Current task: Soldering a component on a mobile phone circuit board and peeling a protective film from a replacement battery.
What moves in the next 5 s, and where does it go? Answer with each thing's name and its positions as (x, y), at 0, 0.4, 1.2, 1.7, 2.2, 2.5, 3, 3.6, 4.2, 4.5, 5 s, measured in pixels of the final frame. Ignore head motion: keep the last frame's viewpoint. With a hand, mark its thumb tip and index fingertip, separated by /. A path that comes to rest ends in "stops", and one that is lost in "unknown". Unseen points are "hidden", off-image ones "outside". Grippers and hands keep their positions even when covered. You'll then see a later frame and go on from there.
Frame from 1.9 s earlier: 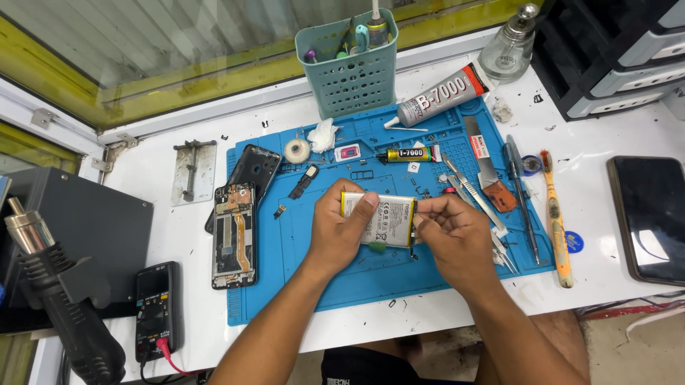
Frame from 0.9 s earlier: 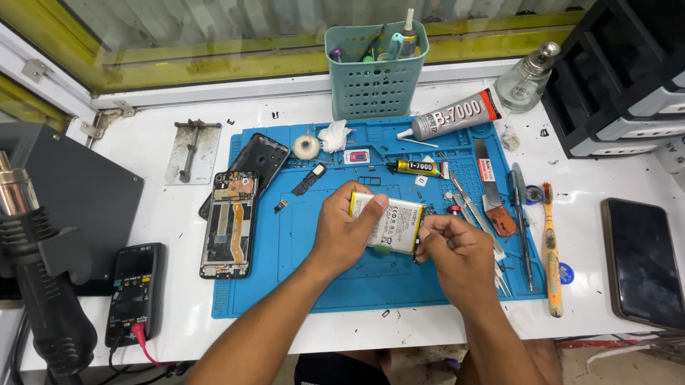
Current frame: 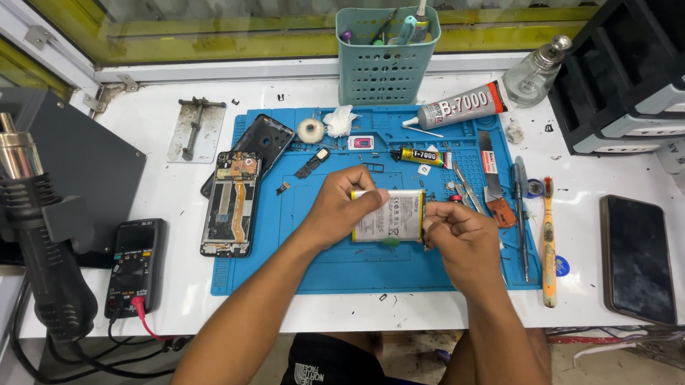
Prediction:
silver phone battery with yellow edges: (389, 216) (389, 226) (391, 227) (419, 235) (427, 235) (425, 238) (436, 233) (386, 208) (374, 203) (377, 210) (384, 218)
left hand: (384, 192)/(375, 201) (394, 209)/(399, 200) (386, 183)/(392, 191) (393, 201)/(390, 204) (397, 205)/(402, 206) (393, 211)/(398, 209) (410, 207)/(413, 201) (377, 173)/(381, 179) (372, 165)/(381, 161) (380, 172)/(383, 165) (385, 181)/(391, 176)
right hand: (429, 224)/(424, 209) (436, 224)/(419, 204) (420, 222)/(416, 202) (435, 212)/(425, 214) (443, 209)/(431, 210) (444, 214)/(432, 212) (458, 210)/(446, 207) (445, 218)/(436, 195) outside outside outside

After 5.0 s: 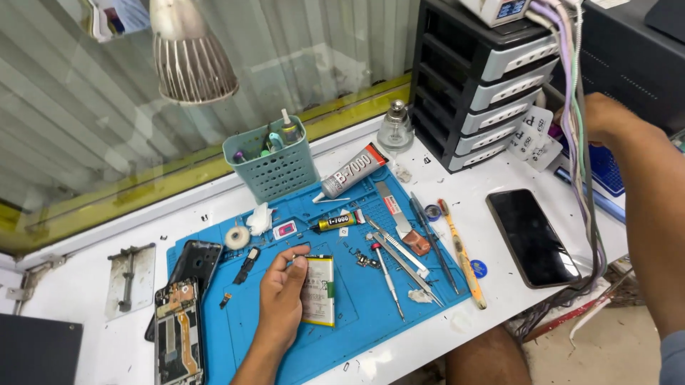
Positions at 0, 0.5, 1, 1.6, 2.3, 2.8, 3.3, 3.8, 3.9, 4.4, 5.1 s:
left hand: (303, 258)/(310, 250) (303, 260)/(310, 253) (302, 258)/(310, 251) (306, 258)/(319, 268) (322, 271)/(316, 272) (318, 267)/(324, 255) (319, 267)/(326, 267) (322, 274)/(330, 262) stops
right hand: (561, 122)/(559, 130) (556, 115)/(560, 120) (589, 128)/(576, 142) (628, 95)/(622, 91) (346, 246)/(344, 246) (347, 251)/(340, 244) (349, 249)/(347, 246) (343, 265)/(343, 268) (343, 267)/(339, 269) (339, 271)/(334, 268) (338, 266)/(334, 265)

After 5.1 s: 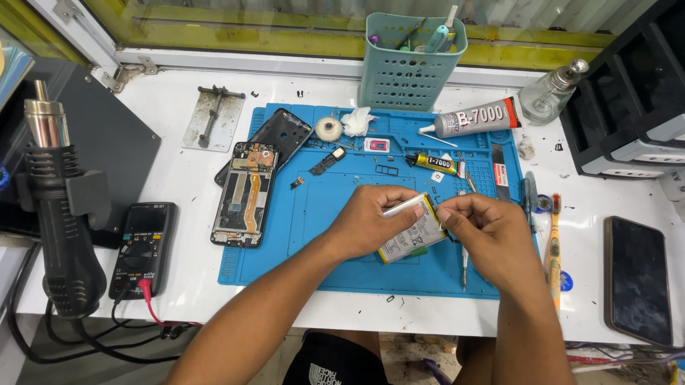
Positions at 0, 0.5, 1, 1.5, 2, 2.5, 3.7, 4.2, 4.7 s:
right hand: (440, 213)/(435, 209) (444, 214)/(439, 200) (458, 220)/(449, 206) (458, 214)/(449, 214) (446, 213)/(436, 215) (450, 224)/(439, 221) (448, 230)/(441, 221) (446, 228)/(441, 220) (441, 221)/(440, 210)

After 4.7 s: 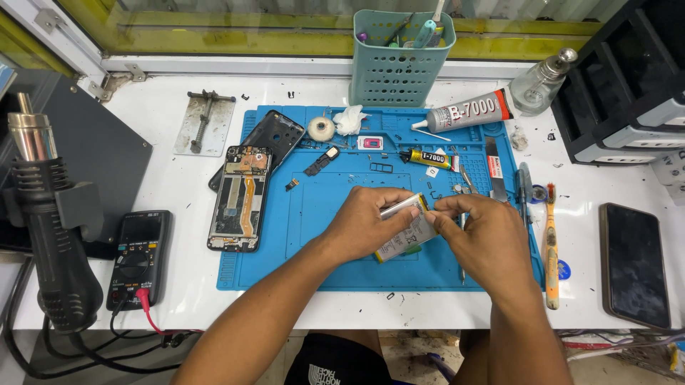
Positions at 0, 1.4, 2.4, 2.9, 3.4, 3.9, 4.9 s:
silver phone battery with yellow edges: (404, 229) (402, 223) (402, 234) (403, 238) (399, 242) stops
left hand: (414, 214)/(425, 202) (412, 197)/(411, 190) (402, 189)/(411, 201) (411, 188)/(420, 206) (414, 199)/(424, 213) (416, 202)/(428, 211) (408, 202)/(423, 190)
right hand: (436, 216)/(434, 204) (422, 207)/(415, 195) (430, 204)/(413, 210) (439, 216)/(424, 216) (430, 221)/(423, 229) (419, 216)/(420, 230) (431, 230)/(423, 229)

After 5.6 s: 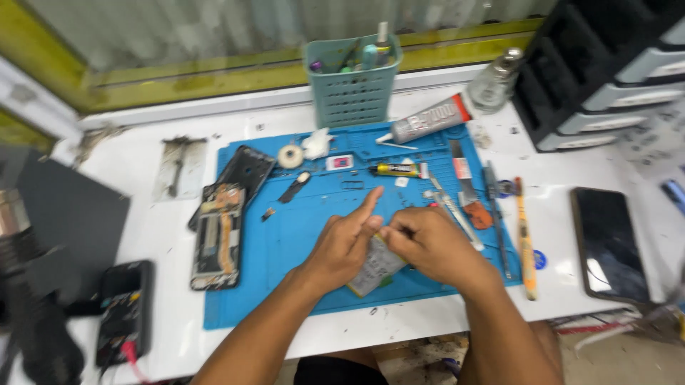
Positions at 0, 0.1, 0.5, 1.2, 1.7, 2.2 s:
silver phone battery with yellow edges: (375, 264) (372, 265) (374, 262) (376, 259) (359, 234) (352, 218)
left hand: (371, 221)/(379, 187) (372, 222)/(377, 187) (370, 216)/(371, 184) (375, 214)/(381, 188) (345, 189)/(361, 179) (323, 178)/(345, 177)
right hand: (385, 232)/(393, 246) (384, 233)/(399, 247) (396, 237)/(404, 248) (398, 241)/(401, 242) (384, 216)/(370, 216) (370, 221)/(371, 209)

